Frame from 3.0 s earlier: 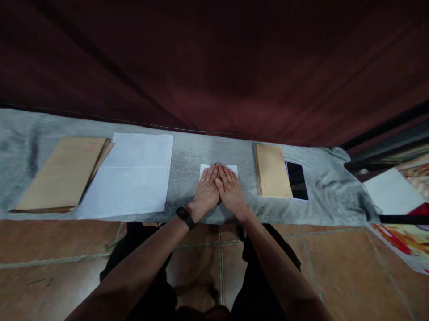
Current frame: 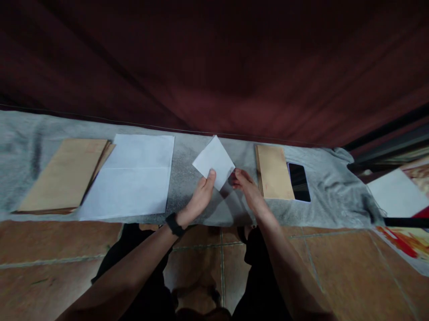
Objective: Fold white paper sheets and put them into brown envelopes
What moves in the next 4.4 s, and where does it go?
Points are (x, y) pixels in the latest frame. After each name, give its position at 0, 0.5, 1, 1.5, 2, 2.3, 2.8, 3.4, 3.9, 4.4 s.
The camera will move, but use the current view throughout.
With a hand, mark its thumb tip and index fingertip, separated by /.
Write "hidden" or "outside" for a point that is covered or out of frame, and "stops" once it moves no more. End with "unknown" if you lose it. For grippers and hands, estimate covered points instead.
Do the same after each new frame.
folded white paper sheet: (214, 163) (221, 173) (219, 180) stops
left hand: (212, 170)/(221, 168) (204, 170)/(200, 161) (202, 180)/(199, 166) (202, 182)/(201, 171) (227, 188)/(222, 171) (228, 188)/(221, 170) (219, 186)/(218, 171) (220, 187)/(215, 171) (218, 187)/(218, 171) (215, 186)/(218, 172)
right hand: (237, 170)/(232, 173) (237, 178)/(236, 180) (237, 179)/(236, 175) (234, 177)/(233, 168) (222, 188)/(219, 173) (221, 189)/(220, 174) (226, 186)/(227, 172) (230, 183)/(236, 171) (222, 183)/(222, 169) (218, 185)/(219, 172)

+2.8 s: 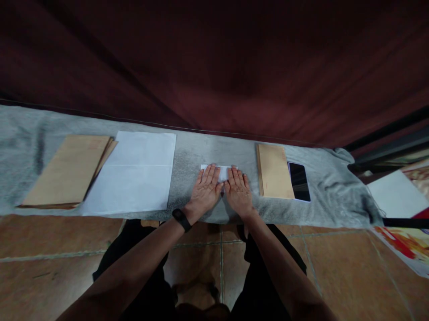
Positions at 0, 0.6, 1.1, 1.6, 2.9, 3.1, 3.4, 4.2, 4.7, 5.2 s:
right hand: (227, 184)/(228, 170) (231, 182)/(237, 169) (223, 181)/(223, 168) (219, 183)/(221, 170) (226, 185)/(231, 169) (227, 185)/(233, 170) (232, 184)/(235, 170) (232, 183)/(232, 170) (223, 187)/(224, 172) (225, 185)/(230, 170)

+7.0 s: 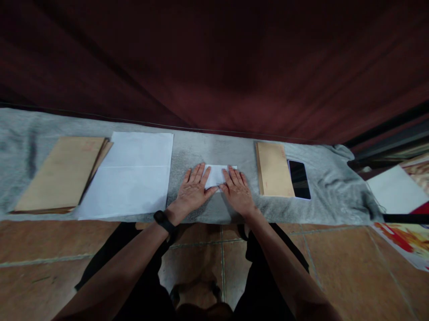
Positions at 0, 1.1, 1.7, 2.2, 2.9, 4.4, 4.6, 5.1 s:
left hand: (215, 188)/(209, 169) (218, 189)/(217, 172) (210, 185)/(207, 170) (206, 180)/(206, 166) (203, 177)/(196, 160) (199, 170)/(198, 153) (200, 170)/(203, 156) (216, 184)/(217, 170)
right hand: (222, 186)/(224, 172) (229, 183)/(232, 169) (234, 181)/(236, 168) (231, 181)/(232, 166) (218, 193)/(219, 178) (232, 183)/(232, 187) (233, 183)/(231, 189) (223, 180)/(222, 168)

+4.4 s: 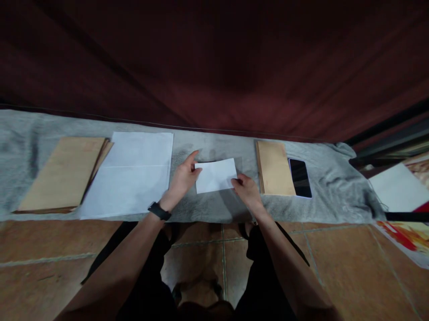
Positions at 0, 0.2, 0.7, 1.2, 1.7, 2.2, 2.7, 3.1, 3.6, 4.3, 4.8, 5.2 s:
left hand: (200, 169)/(198, 152) (200, 169)/(203, 156) (216, 183)/(217, 169) (210, 183)/(205, 167) (208, 184)/(205, 168) (214, 193)/(216, 176) (208, 189)/(205, 173) (205, 185)/(202, 170) (205, 179)/(202, 164) (218, 186)/(217, 171) (214, 185)/(213, 169) (209, 188)/(209, 172)
right hand: (233, 182)/(233, 186) (233, 182)/(232, 188) (223, 179)/(222, 167) (223, 182)/(227, 168) (230, 180)/(232, 165) (220, 185)/(219, 171) (227, 183)/(229, 170) (234, 182)/(235, 169) (237, 179)/(237, 166) (222, 183)/(220, 171) (226, 183)/(226, 169) (231, 181)/(232, 168)

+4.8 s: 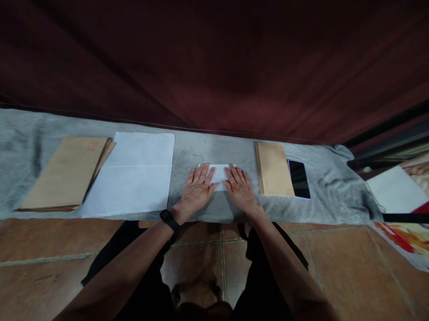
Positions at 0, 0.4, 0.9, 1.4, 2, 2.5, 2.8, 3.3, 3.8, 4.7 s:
left hand: (215, 185)/(213, 169) (209, 188)/(210, 172) (201, 185)/(203, 172) (201, 182)/(197, 168) (203, 181)/(202, 166) (214, 187)/(217, 172) (214, 186)/(212, 170) (213, 185)/(208, 169) (216, 187)/(209, 170) (217, 187)/(215, 172)
right hand: (226, 183)/(226, 169) (231, 182)/(233, 168) (235, 180)/(236, 168) (236, 178)/(236, 174) (238, 178)/(239, 172) (218, 185)/(219, 172) (222, 184)/(225, 169) (225, 193)/(223, 177) (230, 191)/(225, 180) (222, 185)/(223, 171)

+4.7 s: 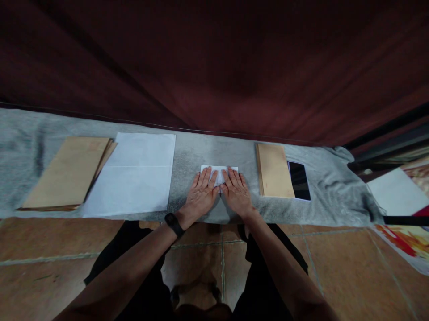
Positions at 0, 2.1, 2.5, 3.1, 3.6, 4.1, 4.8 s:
brown envelope: hidden hidden hidden (201, 158) (207, 156) (204, 184) (207, 181)
right hand: (223, 186)/(223, 172) (232, 184)/(232, 172) (225, 181)/(224, 170) (226, 176)/(224, 172) (228, 173)/(228, 174) (227, 183)/(225, 181) (230, 179)/(228, 175)

